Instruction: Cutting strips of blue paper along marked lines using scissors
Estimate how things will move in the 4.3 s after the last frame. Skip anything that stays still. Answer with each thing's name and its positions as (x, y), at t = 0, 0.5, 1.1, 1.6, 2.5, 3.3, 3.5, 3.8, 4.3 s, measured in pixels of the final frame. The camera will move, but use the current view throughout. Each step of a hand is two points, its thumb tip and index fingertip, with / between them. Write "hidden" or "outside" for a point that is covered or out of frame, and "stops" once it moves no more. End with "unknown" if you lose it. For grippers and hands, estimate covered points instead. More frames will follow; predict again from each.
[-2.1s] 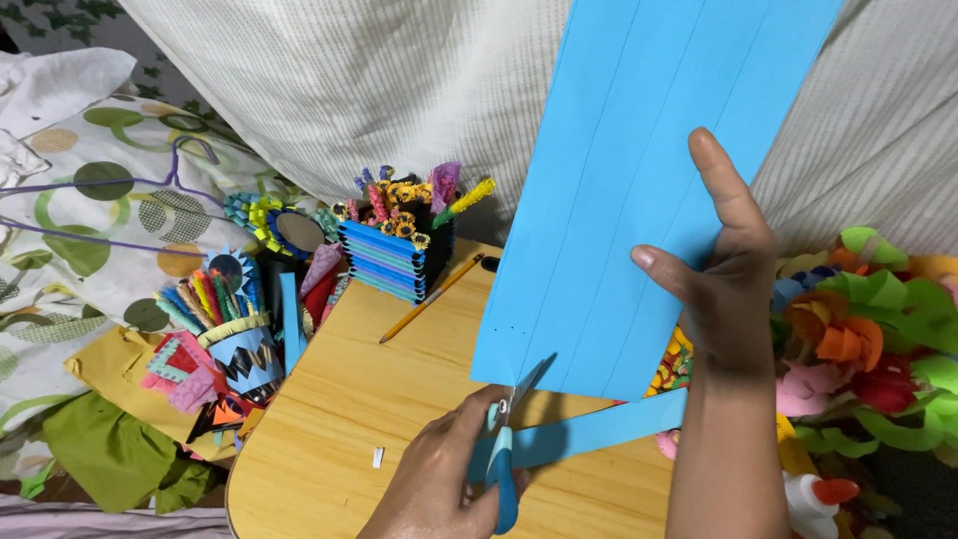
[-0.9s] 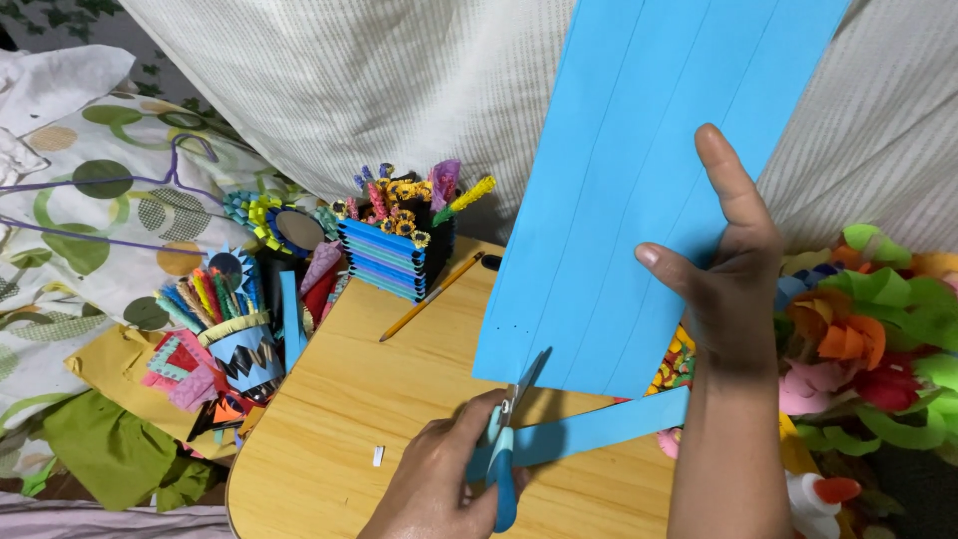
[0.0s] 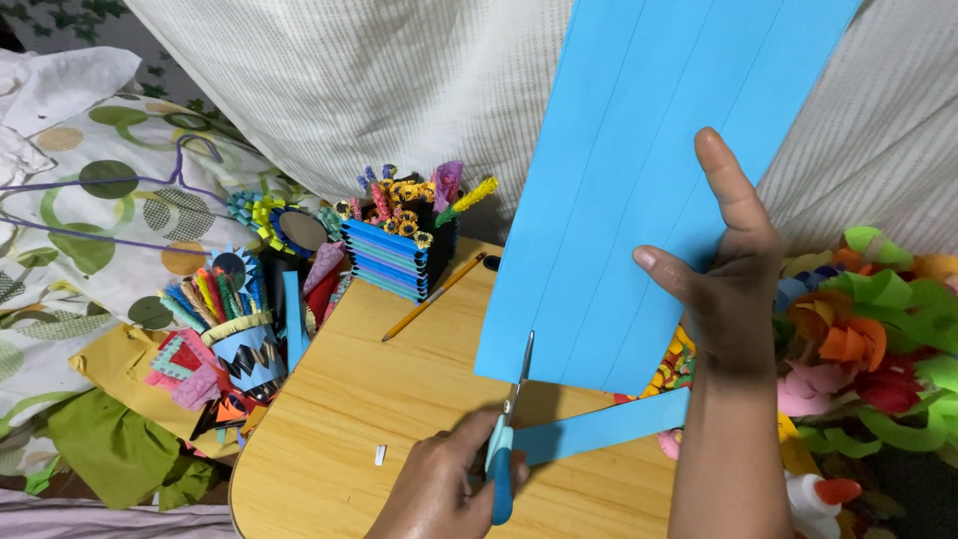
blue-handled scissors: (504, 421) (507, 407) (505, 399) (505, 402) (506, 400) (515, 397) (515, 394) (514, 393) (515, 376)
lined blue paper sheet: (644, 187) (625, 186) (624, 187) (628, 187) (626, 186) (602, 197) (602, 197) (599, 198) (593, 199)
left hand: (516, 466)/(521, 420) (524, 449)/(507, 416) (522, 439)/(503, 412) (525, 445)/(500, 436) (516, 446)/(505, 432) (510, 445)/(500, 442) (508, 446)/(510, 442) (515, 446)/(510, 450) (524, 415)/(483, 433)
right hand: (641, 251)/(707, 140) (626, 258)/(683, 148) (620, 256)/(680, 148) (622, 256)/(684, 150) (619, 257)/(679, 151) (600, 264)/(652, 160) (600, 263)/(653, 159) (600, 263)/(652, 159) (593, 267)/(645, 164)

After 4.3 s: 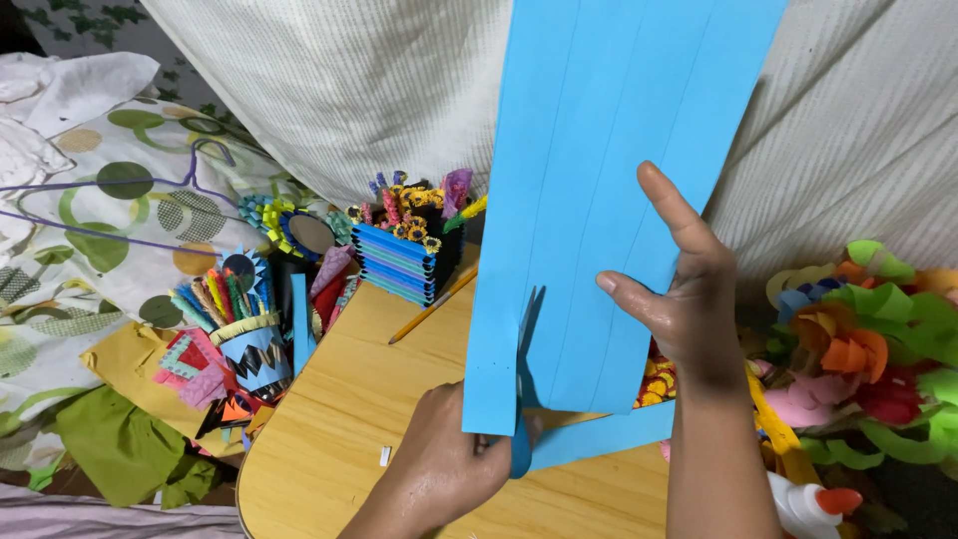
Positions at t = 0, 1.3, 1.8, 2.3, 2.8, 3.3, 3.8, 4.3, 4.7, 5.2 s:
blue-handled scissors: (519, 379) (521, 369) (528, 340) (518, 336) (519, 341) (551, 389) (559, 405) (563, 406) (565, 405) (551, 396)
lined blue paper sheet: (599, 207) (598, 209) (621, 200) (609, 196) (610, 206) (639, 294) (659, 316) (664, 317) (667, 320) (627, 326)
left hand: (528, 418)/(487, 434) (526, 414)/(485, 437) (528, 385)/(500, 393) (519, 382)/(482, 394) (518, 387)/(484, 400) (556, 434)/(533, 427) (539, 466)/(516, 455) (543, 467)/(540, 463) (548, 472)/(538, 473) (554, 441)/(521, 443)
right hand: (598, 273)/(650, 174) (598, 272)/(647, 173) (613, 273)/(667, 173) (601, 271)/(654, 177) (600, 281)/(652, 185) (628, 365)/(690, 289) (640, 397)/(708, 330) (643, 397)/(712, 326) (645, 395)/(715, 325) (620, 396)/(671, 322)

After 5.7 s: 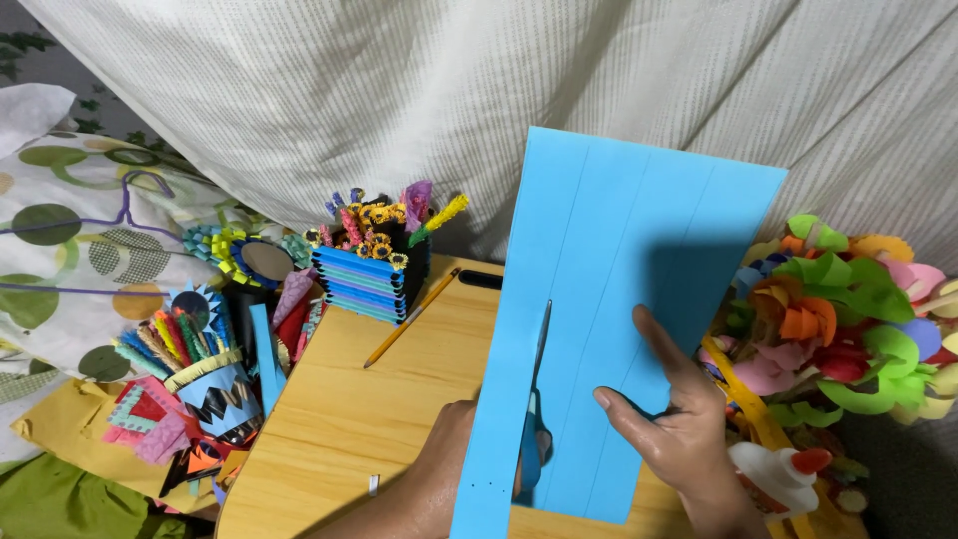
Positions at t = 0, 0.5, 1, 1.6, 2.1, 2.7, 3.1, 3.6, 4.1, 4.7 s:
blue-handled scissors: (533, 397) (537, 394) (527, 388) (532, 383) (515, 373) (516, 372) (498, 362) (494, 361) (496, 358) (482, 341)
lined blue paper sheet: (599, 322) (592, 324) (578, 340) (580, 336) (558, 353) (559, 351) (540, 357) (538, 357) (541, 353) (524, 365)
left hand: (529, 453)/(492, 449) (537, 447)/(527, 450) (535, 442)/(521, 446) (537, 438)/(519, 446) (530, 421)/(507, 433) (529, 420)/(501, 436) (519, 409)/(488, 428) (515, 405)/(480, 427) (516, 400)/(477, 427) (506, 381)/(467, 407)
right hand: (602, 390)/(644, 315) (600, 391)/(635, 310) (589, 397)/(618, 317) (590, 397)/(618, 315) (573, 406)/(594, 323) (574, 407)/(595, 325) (564, 412)/(579, 329) (562, 416)/(578, 331) (563, 414)/(580, 326) (555, 419)/(561, 332)

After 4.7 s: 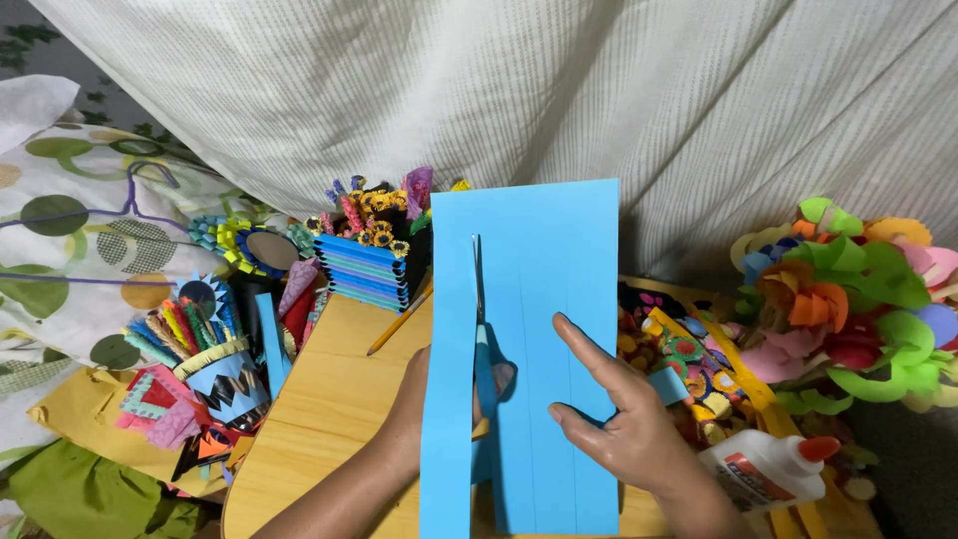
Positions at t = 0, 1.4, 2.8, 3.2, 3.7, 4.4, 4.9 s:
blue-handled scissors: (482, 329) (476, 308) (477, 290) (477, 287) (473, 307) (477, 455) (509, 478)
lined blue paper sheet: (524, 353) (521, 358) (529, 355) (537, 358) (588, 329) (703, 283) (737, 276)
left hand: (506, 370)/(467, 396) (493, 378)/(476, 375) (484, 384)/(482, 365) (481, 386)/(482, 364) (465, 358)/(470, 337) (448, 530)/(453, 458) outside/(492, 488)
right hand: (555, 408)/(561, 320) (550, 409)/(550, 323) (550, 407)/(552, 318) (550, 407)/(552, 319) (581, 366)/(603, 282) (664, 323)/(758, 259) (681, 338)/(794, 269)

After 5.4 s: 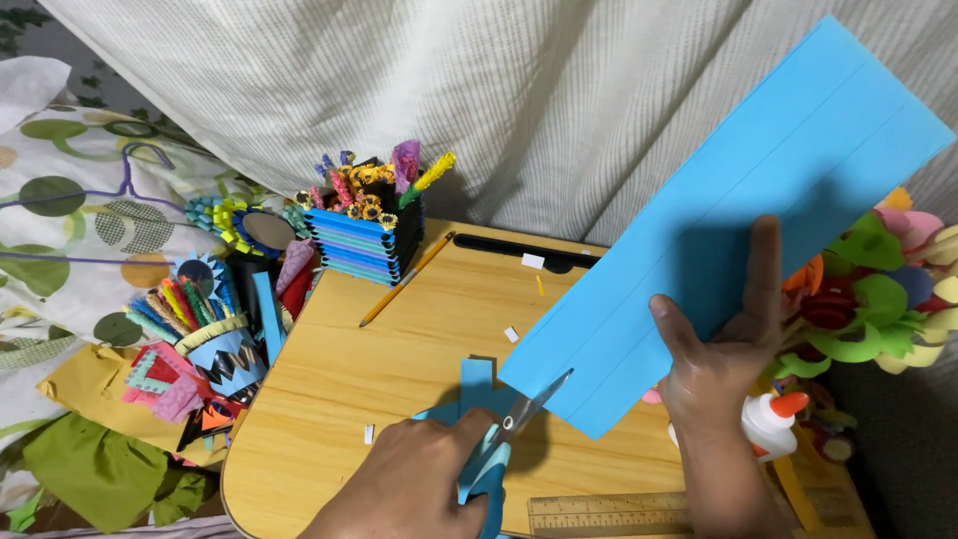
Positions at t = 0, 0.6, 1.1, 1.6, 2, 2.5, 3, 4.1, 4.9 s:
blue-handled scissors: (503, 430) (505, 429) (505, 432) (508, 435) (509, 430) (512, 426) (513, 428) (517, 428) (529, 421)
lined blue paper sheet: (716, 237) (713, 236) (708, 237) (706, 238) (703, 239) (689, 241) (692, 241) (675, 246) (658, 252)
left hand: (467, 500)/(489, 440) (471, 500)/(494, 434) (470, 494)/(498, 444) (471, 496)/(504, 443) (476, 489)/(509, 441) (489, 473)/(521, 429) (489, 474)/(523, 429) (495, 471)/(506, 451) (510, 464)/(502, 448)
right hand: (659, 302)/(770, 229) (658, 302)/(767, 231) (657, 301)/(762, 230) (655, 301)/(761, 234) (653, 301)/(757, 234) (642, 303)/(740, 236) (642, 302)/(742, 235) (627, 309)/(720, 241) (615, 317)/(703, 244)

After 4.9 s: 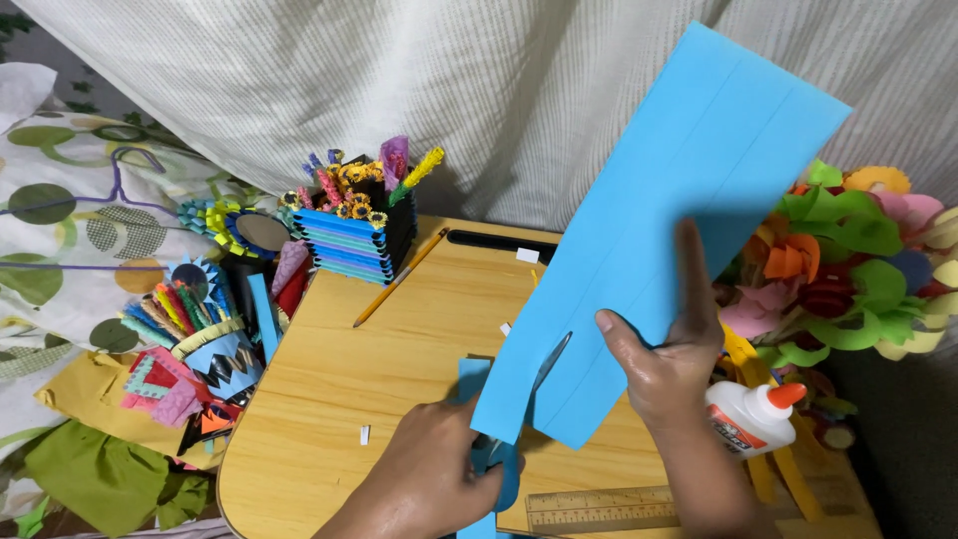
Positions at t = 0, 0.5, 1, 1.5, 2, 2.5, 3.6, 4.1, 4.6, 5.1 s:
blue-handled scissors: (522, 416) (523, 411) (524, 408) (525, 399) (526, 397) (527, 396) (524, 390) (526, 391) (530, 386) (529, 384)
lined blue paper sheet: (648, 243) (646, 244) (643, 243) (623, 252) (624, 255) (626, 258) (604, 269) (606, 273) (592, 283) (590, 284)
left hand: (504, 460)/(496, 444) (494, 457)/(491, 447) (494, 453)/(493, 442) (496, 440)/(509, 438) (496, 439)/(519, 440) (498, 446)/(515, 457) (506, 440)/(511, 444) (507, 441)/(510, 445) (514, 442)/(521, 426) (526, 434)/(516, 416)
right hand: (606, 310)/(694, 233) (601, 311)/(688, 236) (595, 315)/(677, 243) (580, 327)/(653, 250) (580, 326)/(655, 252) (579, 328)/(655, 256) (563, 341)/(630, 268) (565, 339)/(630, 271) (560, 341)/(608, 276) (556, 343)/(605, 282)

